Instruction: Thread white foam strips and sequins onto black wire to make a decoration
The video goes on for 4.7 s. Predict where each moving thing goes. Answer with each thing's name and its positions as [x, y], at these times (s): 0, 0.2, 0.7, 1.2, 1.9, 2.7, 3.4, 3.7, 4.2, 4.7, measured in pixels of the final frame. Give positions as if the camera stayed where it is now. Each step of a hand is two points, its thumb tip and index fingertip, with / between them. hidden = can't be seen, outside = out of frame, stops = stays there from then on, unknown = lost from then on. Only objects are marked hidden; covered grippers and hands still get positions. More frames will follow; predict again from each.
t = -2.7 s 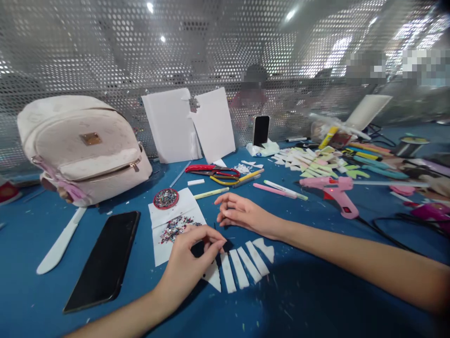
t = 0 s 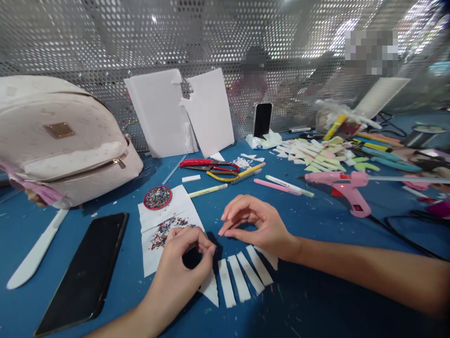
thin black wire: hidden hidden [220, 246] [220, 244] [221, 242] [220, 239] stops
left hand: [209, 247]/[209, 258] [209, 246]/[210, 258] [212, 248]/[217, 255] [218, 244]/[221, 255] [214, 245]/[218, 253] [213, 245]/[217, 253] [212, 244]/[217, 252] [213, 244]/[217, 252] stops
right hand: [228, 236]/[231, 220] [227, 238]/[230, 224] [228, 239]/[226, 224] [226, 240]/[224, 230] [222, 236]/[223, 226] [223, 231]/[223, 224] [223, 230]/[225, 211] [224, 234]/[227, 211] [225, 236]/[227, 208] [223, 239]/[227, 214]

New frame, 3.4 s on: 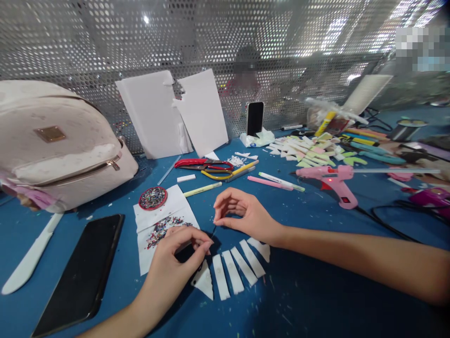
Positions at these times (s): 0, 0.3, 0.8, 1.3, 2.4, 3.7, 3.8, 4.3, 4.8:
left hand: [206, 240]/[211, 247] [207, 240]/[211, 247] [207, 241]/[211, 248] [208, 242]/[212, 250] [208, 243]/[213, 251] [214, 252]/[217, 248] [214, 249]/[217, 248] [211, 244]/[214, 255] [218, 260]/[221, 274]
right hand: [215, 225]/[217, 208] [216, 229]/[219, 207] [218, 231]/[219, 204] [215, 234]/[219, 210] [215, 238]/[219, 218] [216, 235]/[217, 220] [216, 235]/[217, 221] [215, 237]/[217, 221] [204, 220]/[205, 209]

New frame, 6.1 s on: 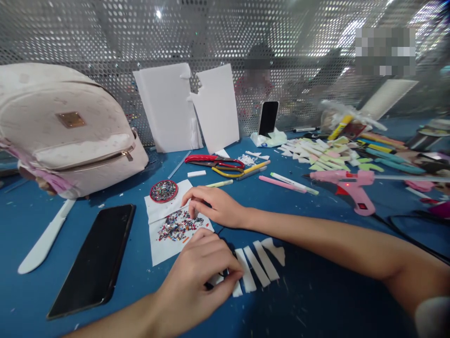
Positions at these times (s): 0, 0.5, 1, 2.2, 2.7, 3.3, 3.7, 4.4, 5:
left hand: [236, 267]/[243, 281] [236, 267]/[243, 280] [237, 265]/[244, 279] [237, 265]/[244, 279] [238, 268]/[244, 282] [240, 270]/[243, 282] [238, 270]/[243, 282] [239, 270]/[243, 282] [220, 246]/[222, 261]
right hand: [192, 203]/[183, 208] [194, 196]/[186, 200] [189, 216]/[182, 209] [190, 210]/[178, 205] [188, 219]/[179, 210] [191, 216]/[179, 213] [194, 215]/[179, 210] [195, 212]/[182, 205] [240, 254]/[233, 223]

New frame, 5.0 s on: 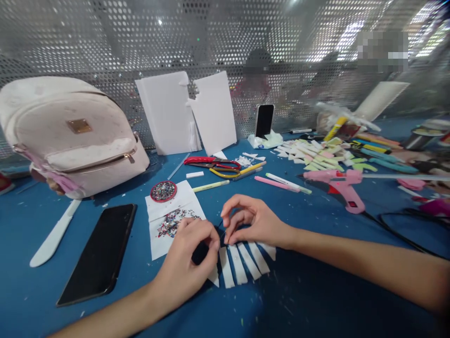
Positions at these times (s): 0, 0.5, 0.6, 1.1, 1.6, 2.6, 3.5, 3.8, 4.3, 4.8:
left hand: [214, 241]/[215, 253] [219, 245]/[216, 260] [219, 246]/[216, 259] [218, 248]/[216, 261] stops
right hand: [232, 247]/[226, 219] [233, 236]/[230, 210] [232, 236]/[231, 210] [232, 237]/[231, 212] [231, 239]/[231, 215] [231, 239]/[232, 216] [232, 241]/[233, 224] stops

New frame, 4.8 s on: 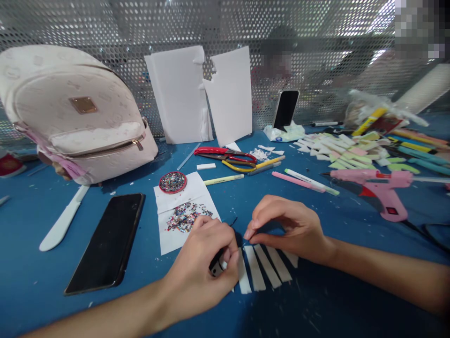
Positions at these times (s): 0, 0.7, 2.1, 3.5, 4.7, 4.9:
left hand: [233, 252]/[232, 264] [233, 253]/[232, 265] [238, 249]/[238, 262] [255, 294]/[247, 297] stops
right hand: [252, 242]/[253, 228] [252, 242]/[253, 230] [251, 248]/[251, 238] [210, 210]/[200, 203] [202, 208]/[190, 209] [202, 210]/[188, 209]

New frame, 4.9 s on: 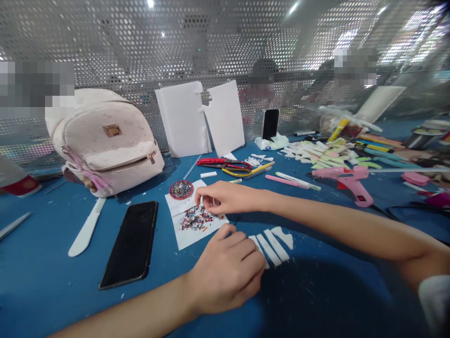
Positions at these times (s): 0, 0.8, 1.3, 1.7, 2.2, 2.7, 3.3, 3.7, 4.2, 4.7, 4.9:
right hand: [211, 208]/[200, 209] [216, 209]/[208, 205] [214, 216]/[208, 209] [216, 218]/[211, 213] [215, 220]/[212, 214] [207, 213]/[199, 206] [199, 215]/[188, 214] [203, 209]/[192, 208] [198, 207]/[187, 204] [193, 207]/[179, 203] [189, 209]/[175, 206]

